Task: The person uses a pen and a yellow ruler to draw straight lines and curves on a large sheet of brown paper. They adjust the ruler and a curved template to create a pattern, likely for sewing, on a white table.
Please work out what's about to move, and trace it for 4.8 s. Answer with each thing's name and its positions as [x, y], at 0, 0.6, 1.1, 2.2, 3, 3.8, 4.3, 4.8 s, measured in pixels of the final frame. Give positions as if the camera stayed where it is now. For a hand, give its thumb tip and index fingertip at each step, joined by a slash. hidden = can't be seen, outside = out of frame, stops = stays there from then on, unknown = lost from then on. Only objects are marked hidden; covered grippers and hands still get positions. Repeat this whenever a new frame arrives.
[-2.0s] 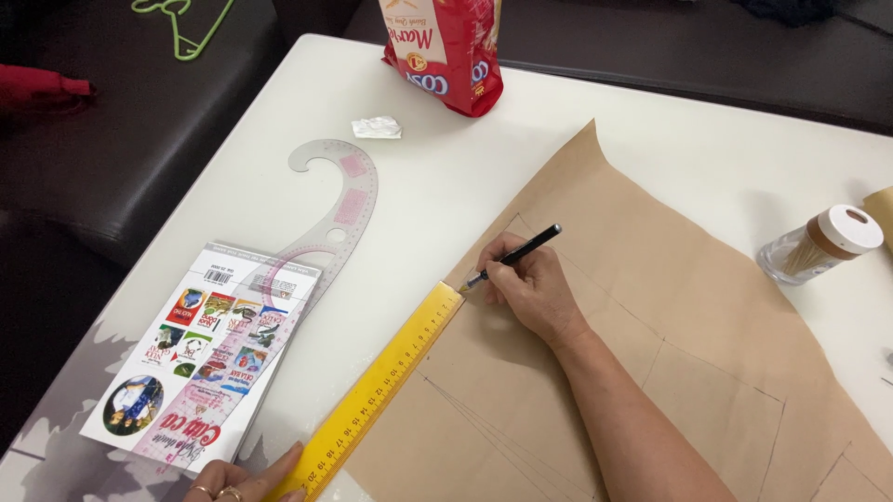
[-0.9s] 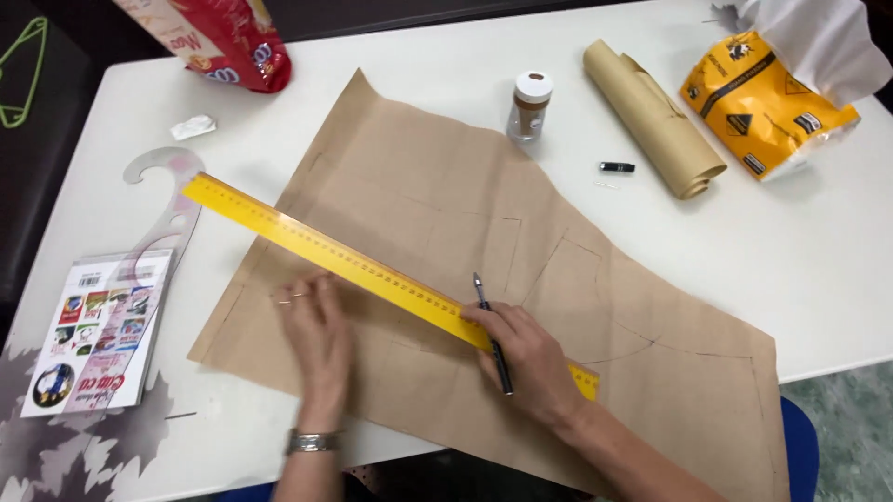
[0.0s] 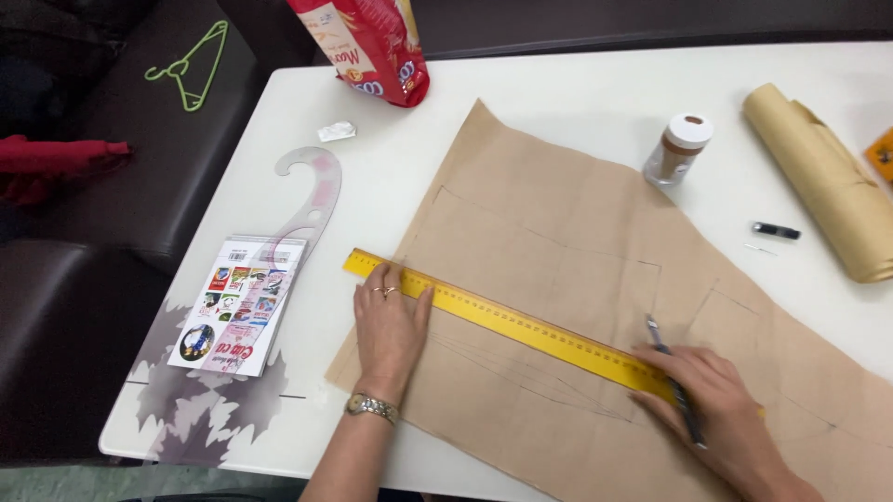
yellow ruler: [544, 335] [543, 335] [536, 341] [514, 307] [513, 309] [548, 342] stops
black pen: [675, 382] [717, 400] [729, 407] [706, 380] [707, 382] [722, 398] [740, 417] [737, 413]
right hand: [636, 401]/[636, 356] [668, 426]/[666, 378] [685, 450]/[678, 394] [659, 379]/[671, 351] [659, 379]/[670, 353] [674, 428]/[683, 393] [692, 459]/[692, 419] [685, 449]/[689, 415]

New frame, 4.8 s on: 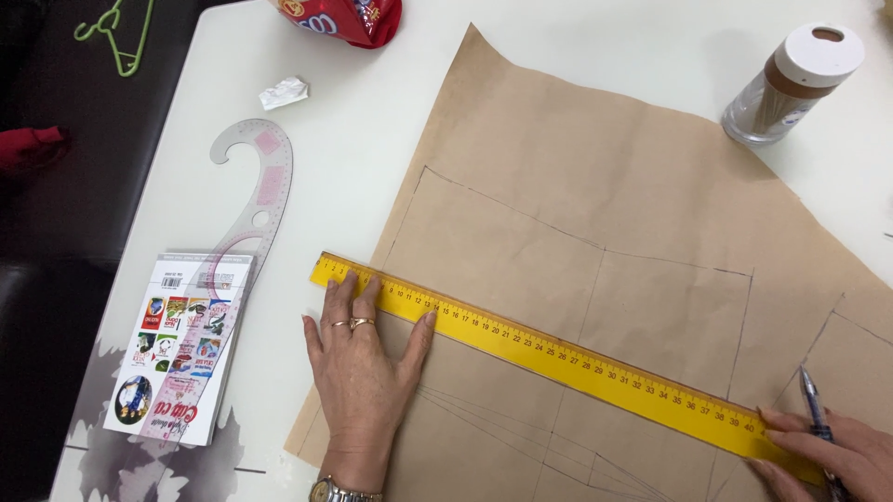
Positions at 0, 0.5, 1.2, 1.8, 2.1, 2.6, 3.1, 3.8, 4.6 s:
yellow ruler: [569, 365] [567, 362] [522, 351] [537, 351] [527, 343] [496, 339] [501, 345] [553, 356] [552, 353]
black pen: [822, 432] [819, 426] [824, 479] [850, 470] [587, 263] [407, 252] [407, 258] [731, 353] [841, 389]
left hand: [429, 318]/[374, 280] [430, 319]/[378, 283] [456, 332]/[358, 274] [488, 337]/[370, 277] [501, 337]/[387, 282] [493, 340]/[383, 282] [488, 340]/[385, 285] [499, 336]/[383, 286] [495, 335]/[385, 289]
right hand: [748, 472]/[754, 428] [751, 474]/[753, 420] [741, 460]/[763, 435] [779, 455]/[779, 408] [549, 261]/[518, 245] [381, 264]/[378, 260] [385, 273]/[379, 267] [682, 358]/[664, 365] [778, 392]/[753, 400]

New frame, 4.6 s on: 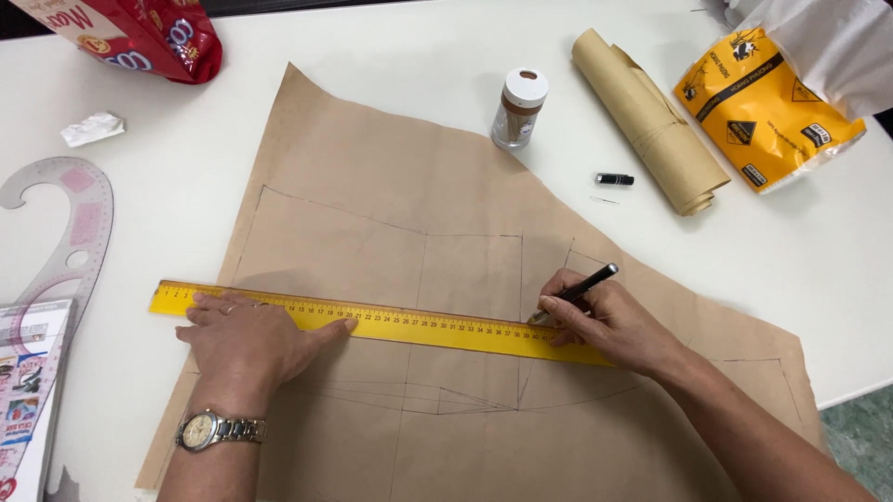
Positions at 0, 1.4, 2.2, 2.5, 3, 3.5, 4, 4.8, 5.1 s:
yellow ruler: [405, 326] [383, 328] [600, 237] [723, 263] [713, 248] [691, 240] [727, 258] [711, 243] [709, 252]
black pen: [575, 291] [528, 327] [754, 303] [889, 327] [876, 309] [850, 299] [829, 352] [768, 266] [755, 266]
large brown paper pattern sheet: [460, 304] [460, 304] [460, 304] [460, 304] [460, 304] [405, 320] [400, 316] [345, 296] [340, 290]
left hand: [350, 321]/[237, 304] [369, 395]/[288, 341] [379, 385]/[305, 324] [369, 397]/[300, 327] [338, 385]/[267, 322] [349, 382]/[323, 303] [431, 416]/[437, 354] [412, 402]/[414, 340] [458, 402]/[453, 342]
right hand: [543, 303]/[535, 315] [543, 368]/[515, 330] [743, 318]/[733, 301] [861, 340]/[848, 320] [830, 316]/[832, 299] [811, 307]/[810, 288] [791, 337]/[779, 333] [762, 288]/[739, 257] [767, 280]/[743, 264]

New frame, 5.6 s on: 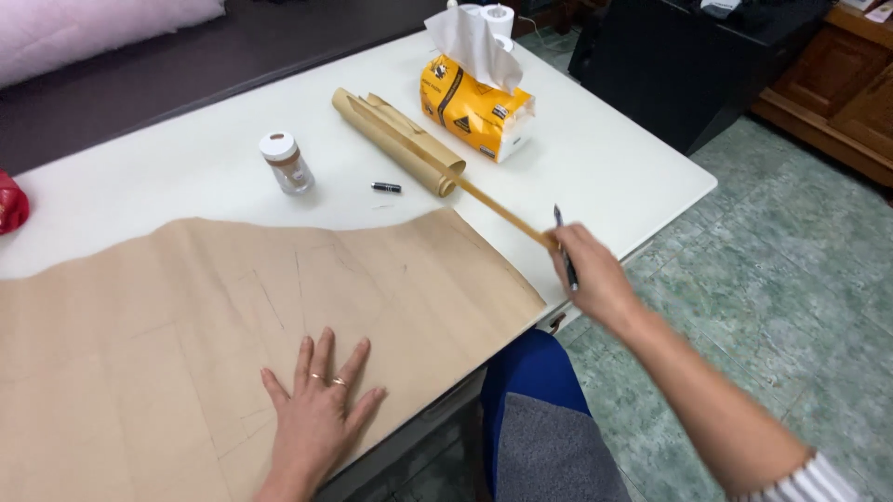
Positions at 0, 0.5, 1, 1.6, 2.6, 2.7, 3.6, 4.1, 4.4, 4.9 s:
yellow ruler: [513, 220] [529, 299] [560, 331] [540, 334] [554, 329] stops
black pen: [565, 248] [555, 311] [581, 352] [550, 342] [562, 344] stops
left hand: [381, 391]/[365, 341] [442, 316]/[425, 281] [486, 278]/[465, 253] [485, 273]/[463, 251] stops
right hand: [555, 253]/[543, 245] [537, 324]/[536, 293] [555, 358]/[559, 325] [535, 349]/[526, 319] [544, 352]/[534, 324] [544, 353]/[535, 324] [544, 348]/[537, 319] stops

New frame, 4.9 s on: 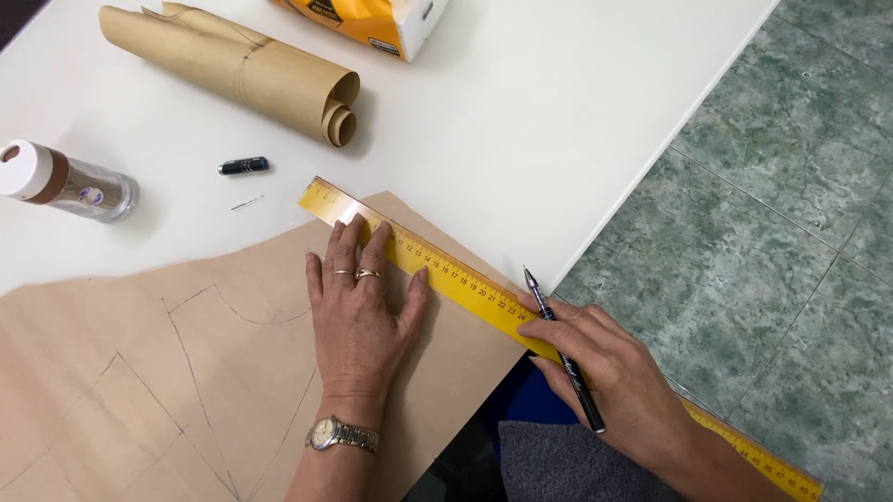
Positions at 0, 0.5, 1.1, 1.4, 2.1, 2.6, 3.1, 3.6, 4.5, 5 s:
yellow ruler: [547, 337] [544, 342] [543, 339] [544, 335] [536, 328] [529, 327] [528, 324] [550, 340] [575, 239] [566, 243]
black pen: [564, 350] [564, 354] [571, 351] [604, 289] [557, 277] [448, 221] [435, 207] [609, 329] [670, 253] [621, 246]
large brown paper pattern sheet: [181, 411] [181, 411] [181, 411] [181, 411] [181, 411] [181, 411] [181, 411] [181, 411] [122, 485] outside
left hand: [422, 274]/[386, 228] [423, 275]/[383, 229] [425, 274]/[384, 227] [434, 278]/[383, 225] [434, 278]/[383, 226] [435, 278]/[388, 226] [434, 279]/[387, 224] [428, 280]/[382, 229] outside/[224, 467] outside
right hand: [535, 362]/[519, 330] [536, 367]/[520, 333] [544, 362]/[521, 320] [561, 285]/[524, 248] [519, 282]/[498, 272] [420, 230]/[403, 223] [408, 222]/[397, 215] [582, 338]/[545, 314] [631, 291]/[607, 246] [584, 282]/[576, 242]

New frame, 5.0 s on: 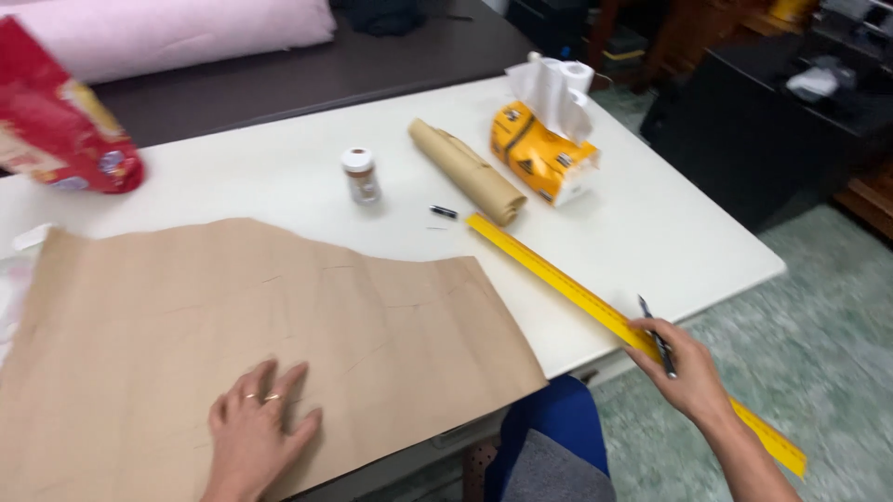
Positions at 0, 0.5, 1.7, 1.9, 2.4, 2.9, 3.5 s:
yellow ruler: [621, 328] [582, 283] [558, 289] stops
black pen: [657, 336] [611, 286] [433, 346] [432, 349] [433, 347] [366, 344] [334, 321]
large brown paper pattern sheet: [244, 349] [243, 361] stops
left hand: [316, 414]/[304, 369] [324, 407]/[309, 367] [324, 422]/[271, 361] [325, 426]/[271, 363] [329, 425]/[273, 363] stops
right hand: [628, 349]/[629, 326] [590, 299]/[592, 280] [408, 371]/[407, 340] [408, 374]/[406, 342] [418, 363]/[407, 331] [397, 373]/[344, 324] [368, 340]/[319, 306]

